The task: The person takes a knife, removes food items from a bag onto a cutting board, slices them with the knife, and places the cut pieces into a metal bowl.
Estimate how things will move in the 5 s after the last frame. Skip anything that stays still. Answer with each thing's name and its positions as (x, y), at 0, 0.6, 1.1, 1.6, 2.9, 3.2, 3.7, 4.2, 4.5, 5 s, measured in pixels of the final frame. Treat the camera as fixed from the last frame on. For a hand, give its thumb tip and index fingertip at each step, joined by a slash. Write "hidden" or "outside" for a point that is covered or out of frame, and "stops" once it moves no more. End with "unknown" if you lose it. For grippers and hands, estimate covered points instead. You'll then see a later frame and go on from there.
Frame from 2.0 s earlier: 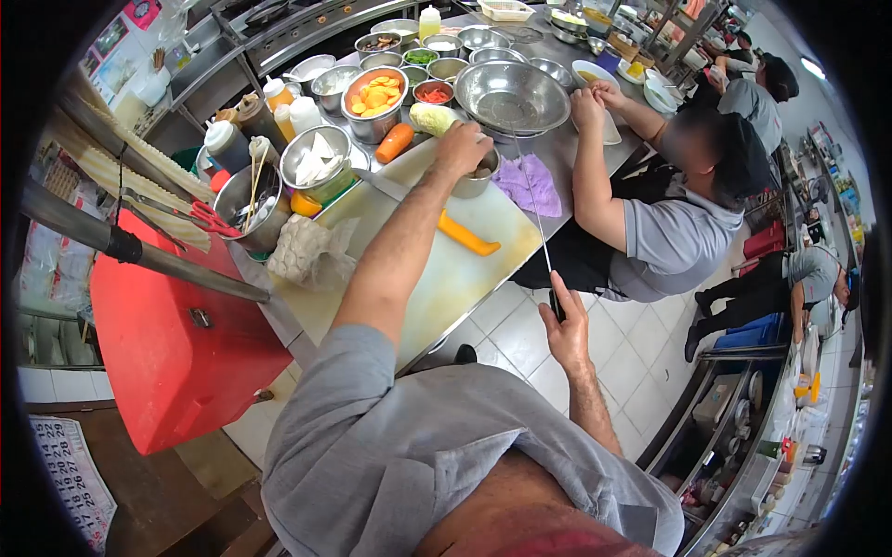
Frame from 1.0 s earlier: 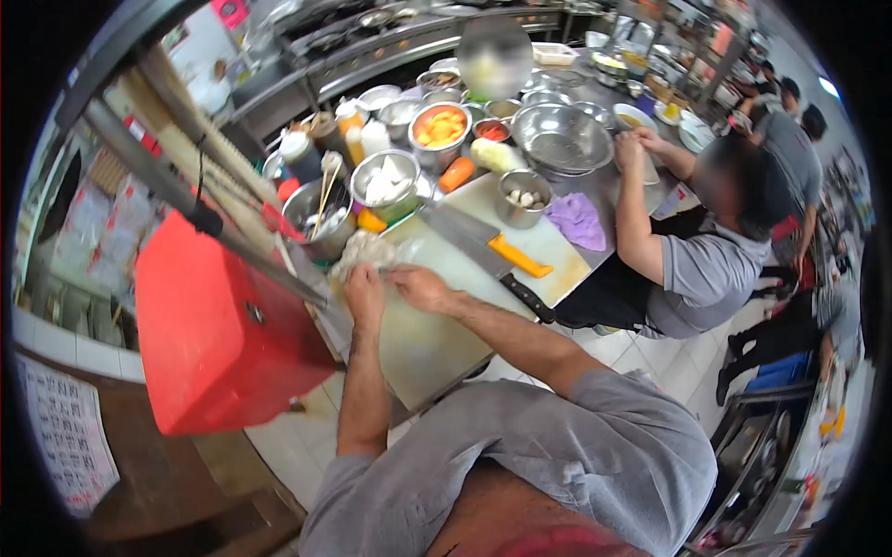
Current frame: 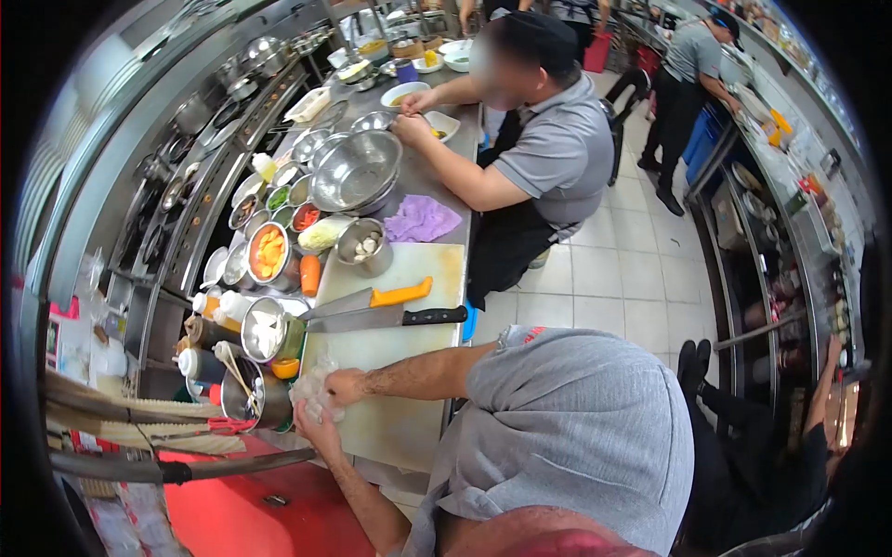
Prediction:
black-handled knife: (383, 319) (383, 319) (383, 319) (383, 319) (384, 316) (393, 319) (412, 333) (425, 341) (420, 341) (413, 342)
left hand: (323, 413)/(300, 401) (328, 417)/(308, 405) (333, 418)/(307, 405) (333, 415)/(307, 404) (389, 352)/(367, 346) stops
right hand: (336, 407)/(331, 396) (338, 402)/(330, 396) (336, 402)/(333, 397) (331, 394)/(330, 388) (436, 329)/(407, 312) (452, 339)/(426, 318) (460, 349)/(432, 329) (485, 354)/(453, 340) (480, 355)/(449, 340) (459, 356)/(432, 338)

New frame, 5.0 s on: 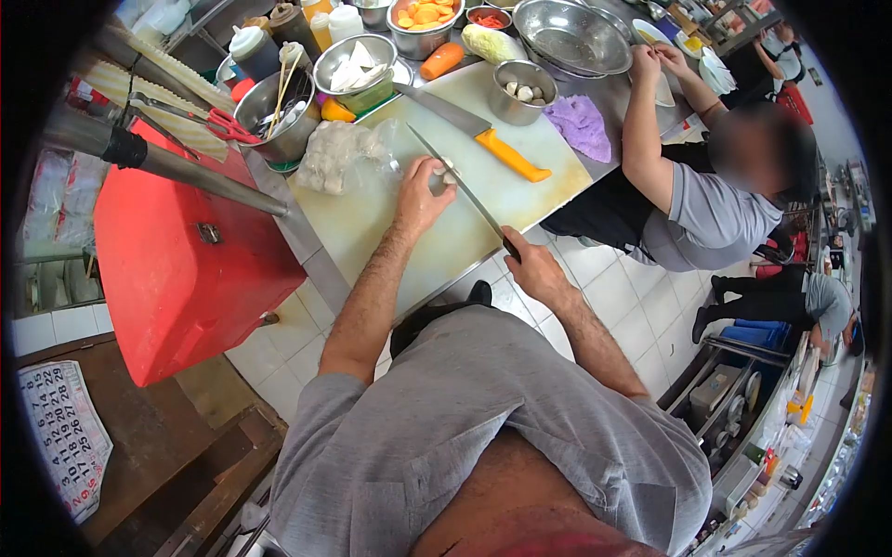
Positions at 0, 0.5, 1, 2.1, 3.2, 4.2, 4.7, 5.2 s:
black-handled knife: (477, 203) (470, 191) (479, 168) (584, 193) (467, 153) (465, 147) (478, 157) (491, 186)
white food balls (first handful): (447, 171) (452, 176) (463, 141) hidden hidden hidden hidden hidden
left hand: (451, 188)/(440, 164) (458, 191)/(446, 162) (478, 183)/(452, 140) (520, 70)/(511, 55) (342, 187)/(329, 178) (439, 202)/(428, 171) (455, 187)/(444, 159) (453, 179)/(443, 159)
right hand: (510, 259)/(505, 222) (491, 249)/(492, 205) (519, 243)/(509, 206) (581, 248)/(600, 216) (368, 162)/(369, 146) (491, 180)/(487, 147) (520, 218)/(517, 180) (523, 245)/(523, 206)

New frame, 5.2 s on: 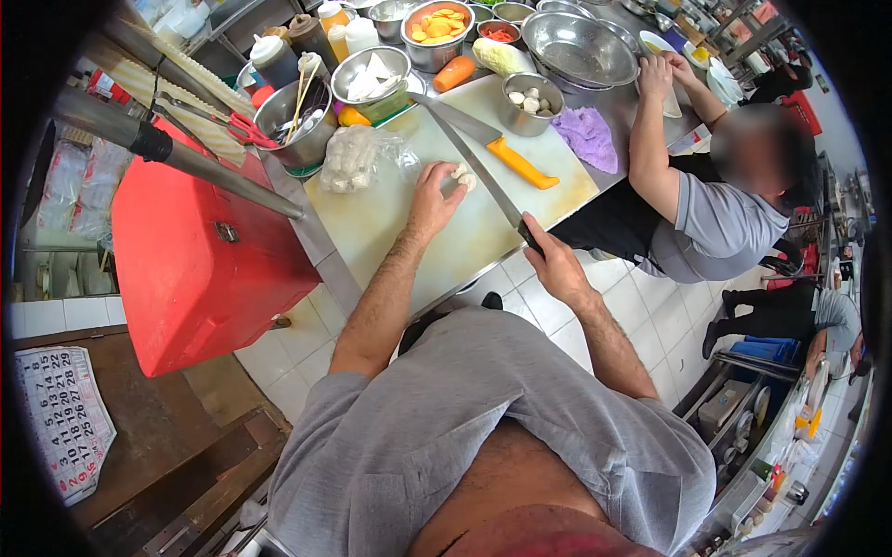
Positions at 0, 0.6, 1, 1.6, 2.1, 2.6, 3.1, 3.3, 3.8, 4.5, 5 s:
black-handled knife: (499, 195) (501, 211) (481, 197) (492, 181) (580, 177) (547, 217) (476, 156) stops
white food balls (second handful): (464, 177) (461, 177) (461, 174) (466, 171) (491, 125) hidden hidden hidden hidden hidden hidden
left hand: (463, 188)/(453, 167) (462, 186)/(455, 168) (460, 186)/(453, 169) (473, 182)/(459, 158) (501, 130)/(487, 124) (460, 107)/(439, 88) (382, 166)/(364, 152) (366, 165)/(357, 156) (363, 187)/(347, 158) (360, 183)/(342, 155) (368, 188)/(354, 144)
right hand: (529, 251)/(528, 213) (539, 277)/(531, 238) (520, 257)/(508, 220) (529, 250)/(525, 211) (583, 260)/(599, 227) (573, 282)/(574, 251) (474, 194)/(461, 181) (398, 180)/(384, 168) (388, 171)/(384, 167) (379, 176)/(381, 156) (383, 158)/(387, 154)

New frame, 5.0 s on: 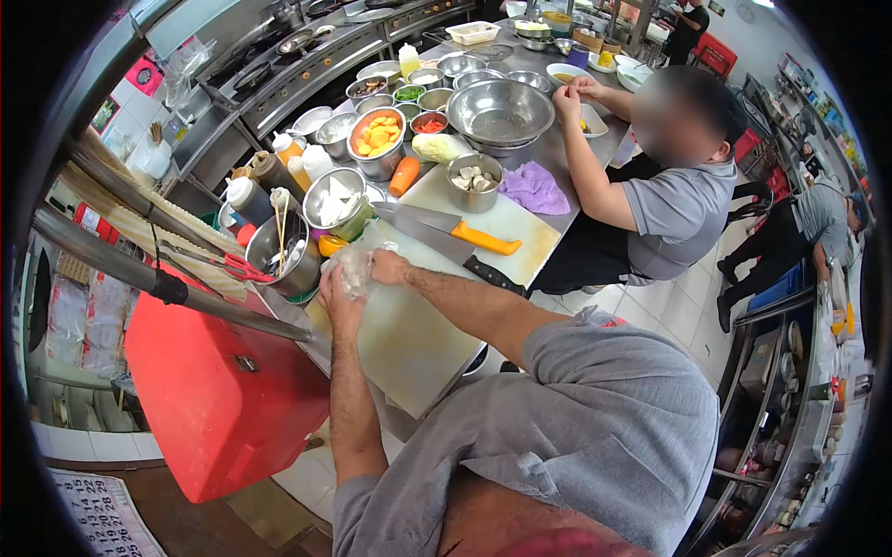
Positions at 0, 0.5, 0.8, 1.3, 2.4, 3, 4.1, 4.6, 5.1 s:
black-handled knife: (449, 248) (449, 248) (449, 248) (449, 248) (445, 246) (453, 261) (471, 280) (475, 288) (462, 283)
clear plastic bag of white food balls: (354, 266) (355, 266) (352, 266) (355, 260) (348, 285) stops
left hand: (362, 299)/(339, 264) (367, 299)/(336, 270) (362, 296)/(334, 272) (361, 295)/(354, 256) (439, 291)/(427, 272) (426, 286)/(421, 271) (433, 273)/(419, 256) stops
right hand: (367, 270)/(370, 266) (365, 266)/(360, 272) (346, 263)/(356, 270) (356, 272)/(361, 279) (484, 292)/(477, 258) (490, 302)/(484, 269) (518, 327)/(505, 294) (524, 335)/(507, 305) (507, 326)/(490, 296)

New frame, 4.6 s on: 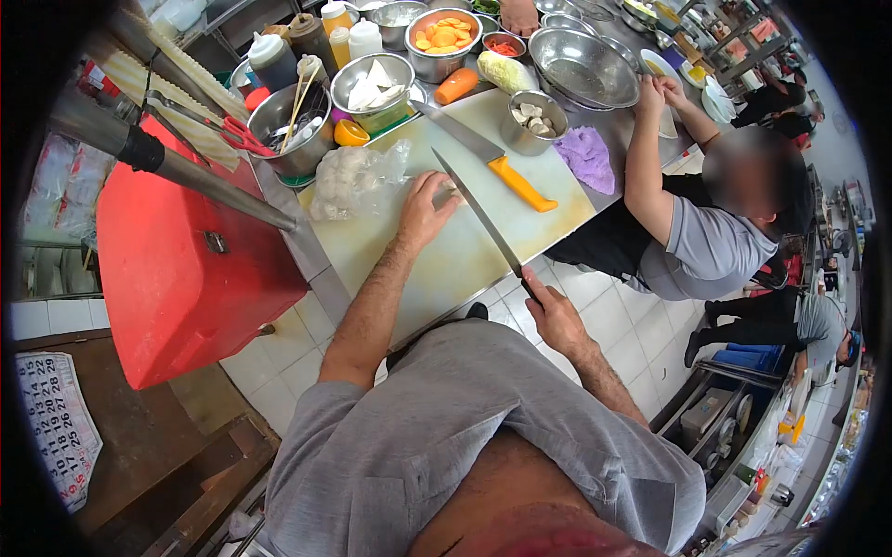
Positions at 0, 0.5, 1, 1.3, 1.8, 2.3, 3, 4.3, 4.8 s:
black-handled knife: (495, 234) (482, 223) (486, 228) (494, 213) (579, 205) (583, 227) (484, 181) stops
left hand: (455, 200)/(447, 180) (454, 198)/(446, 176) (452, 198)/(445, 177) (458, 199)/(449, 176) (487, 166)/(483, 164) (541, 92)/(533, 83) (368, 202)/(360, 200) (350, 208)/(327, 200) (355, 215)/(346, 197)
right hand: (530, 304)/(526, 267) (515, 288)/(510, 250) (519, 293)/(516, 255) (528, 287)/(525, 248) (578, 298)/(598, 263) (581, 307)/(600, 277) (409, 210)/(393, 207) (379, 200)/(380, 187) (377, 215)/(375, 210)

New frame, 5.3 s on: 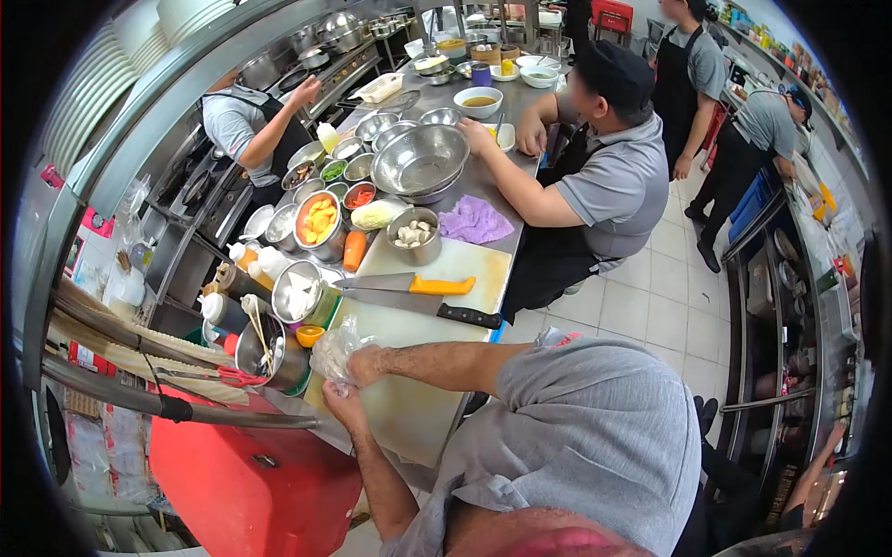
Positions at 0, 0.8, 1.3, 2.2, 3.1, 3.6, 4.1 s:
black-handled knife: (418, 304) (418, 304) (401, 303) (440, 331) (454, 340) (433, 337) (441, 331)
clear plastic bag of white food balls: (340, 355) (338, 360) (331, 373) stops
left hand: (350, 385)/(333, 378) (371, 364)/(365, 352) (391, 365)/(375, 353) (411, 341)/(395, 331) (410, 339)/(397, 333) (411, 339)/(398, 332) (412, 339)/(390, 328)
right hand: (366, 382)/(370, 377) (404, 352)/(401, 344) (431, 324)/(420, 304) (493, 362)/(474, 334) (513, 366)/(490, 343) (483, 361)/(462, 339) (500, 355)/(474, 335)

